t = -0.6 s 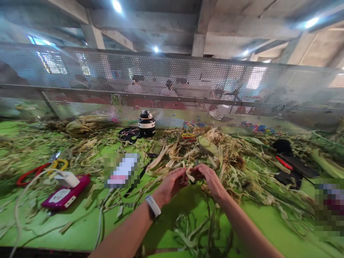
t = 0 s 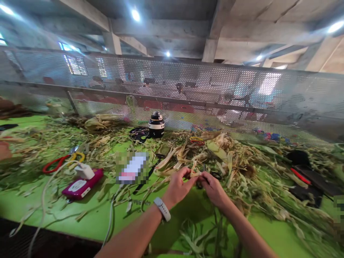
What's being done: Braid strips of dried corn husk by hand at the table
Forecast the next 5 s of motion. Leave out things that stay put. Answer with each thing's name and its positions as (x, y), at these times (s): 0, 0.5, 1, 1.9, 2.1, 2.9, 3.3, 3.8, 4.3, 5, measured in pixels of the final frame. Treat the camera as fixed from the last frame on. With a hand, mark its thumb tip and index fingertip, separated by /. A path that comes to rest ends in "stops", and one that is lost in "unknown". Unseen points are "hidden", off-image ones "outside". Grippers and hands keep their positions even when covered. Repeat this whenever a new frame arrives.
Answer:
small pale corn husk strip: (195, 173) (196, 169) (198, 168) (197, 174) (196, 180) (196, 181) (201, 176) (189, 173) (189, 169) (194, 173)
left hand: (198, 177)/(196, 177) (188, 164)/(190, 167) (195, 175)/(197, 171) (202, 184)/(202, 178) (202, 184)/(199, 183) (203, 189)/(199, 194) (199, 177)/(196, 184) (190, 171)/(189, 177) (189, 171)/(189, 171) (195, 177)/(195, 171)
right hand: (199, 177)/(200, 183) (205, 174)/(202, 174) (201, 179)/(198, 174) (202, 173)/(202, 179) (199, 176)/(201, 183) (198, 179)/(199, 188) (210, 167)/(207, 177) (213, 157)/(212, 163) (218, 155)/(219, 159) (197, 177)/(194, 179)

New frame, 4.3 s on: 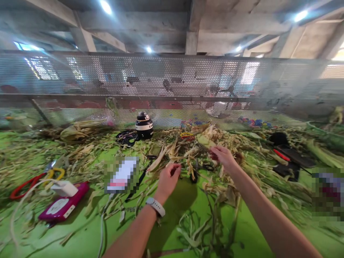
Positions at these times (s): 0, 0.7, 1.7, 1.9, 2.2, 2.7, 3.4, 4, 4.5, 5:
tapered cream corn husk piece: hidden hidden hidden hidden (218, 152) (209, 148) (180, 169) (185, 173) (191, 148) hidden
left hand: (181, 168)/(182, 168) (188, 173)/(188, 167) (187, 171)/(185, 169) (186, 171)/(183, 169) (187, 172)/(184, 170) (187, 173)/(183, 162) (172, 159)/(174, 158) (181, 166)/(183, 163) (162, 157)/(165, 157) (169, 158)/(172, 160)
right hand: (208, 147)/(210, 152) (190, 172)/(188, 174) (233, 151)/(232, 156) (226, 157)/(227, 160) (216, 160)/(215, 163) (209, 156)/(208, 161) (189, 187)/(190, 193) (189, 177)/(190, 178) (198, 157)/(197, 156) (182, 158)/(180, 157)

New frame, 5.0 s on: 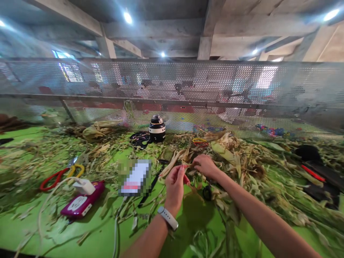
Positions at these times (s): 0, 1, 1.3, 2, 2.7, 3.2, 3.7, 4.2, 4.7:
crumpled tan corn husk clump: hidden (200, 137) (193, 125) (182, 120) hidden hidden hidden hidden hidden
long olive-green corn husk leaf: hidden hidden hidden hidden hidden hidden hidden (247, 152) (242, 158)
left hand: (184, 166)/(187, 169) (191, 159)/(178, 146) (198, 132)/(193, 123) (185, 125)/(179, 122) (204, 157)/(203, 145) (208, 167)/(212, 157) (215, 168)/(215, 154) (248, 159)/(239, 143) (238, 158)/(231, 161)
right hand: (194, 166)/(192, 165) (209, 128)/(209, 126) (204, 121)/(203, 118) (225, 169)/(220, 165) (222, 171)/(218, 159) (263, 157)/(256, 151) (265, 158)/(262, 157) (256, 160)/(253, 150) (255, 164)/(247, 162)

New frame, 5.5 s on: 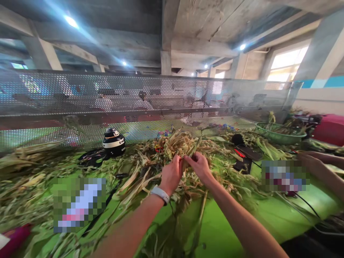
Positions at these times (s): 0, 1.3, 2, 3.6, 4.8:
long olive-green corn husk leaf: (189, 154) (180, 166) (180, 164) (147, 113) (178, 171)
left hand: (181, 161)/(181, 163) (176, 176)/(176, 178) (174, 173)/(173, 177) (142, 107)/(143, 109) (178, 173)/(176, 179)
right hand: (187, 155)/(191, 155) (182, 164)/(182, 166) (176, 170)/(178, 175) (221, 153)/(225, 158) (213, 148)/(211, 154)

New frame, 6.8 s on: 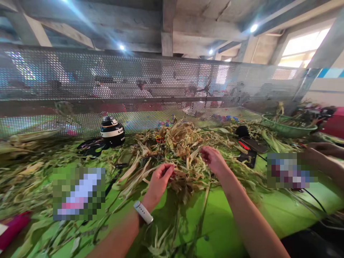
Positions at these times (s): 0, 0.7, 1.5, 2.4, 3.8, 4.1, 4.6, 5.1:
long olive-green corn husk leaf: (173, 162) (172, 159) (140, 159) hidden hidden hidden hidden hidden
broad yellow-green corn husk leaf: hidden hidden (191, 161) (172, 158) (169, 168) (168, 182) stops
left hand: (175, 167)/(176, 169) (174, 166)/(173, 169) (141, 163)/(141, 164) (172, 177)/(172, 174) (167, 183)/(170, 184) (170, 178)/(165, 182) (170, 178)/(166, 168) (165, 182)/(166, 183)
right hand: (201, 147)/(201, 151) (196, 157)/(192, 153) (194, 153)/(188, 149) (179, 160)/(181, 162) (173, 181)/(179, 184) (173, 182)/(178, 185) (173, 183)/(179, 186) (174, 185)/(175, 189)

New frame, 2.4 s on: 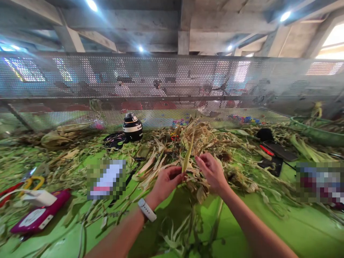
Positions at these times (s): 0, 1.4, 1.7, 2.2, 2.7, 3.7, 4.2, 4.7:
broad yellow-green corn husk leaf: (188, 156) (185, 166) (183, 179) (185, 183) (184, 181) (184, 186) (185, 189) (185, 193)
left hand: (188, 176)/(188, 173) (182, 181)/(185, 182) (185, 176)/(180, 180) (185, 177)/(181, 166) (181, 179)/(182, 181) (186, 180)/(182, 184) (186, 186)/(184, 190) (187, 191)/(185, 194)
right hand: (196, 160)/(197, 162) (188, 179)/(194, 184) (188, 181)/(194, 184) (188, 182)/(195, 185) (189, 184)/(191, 187) (184, 181)/(189, 186) (184, 183)/(190, 189) (186, 189)/(190, 193)

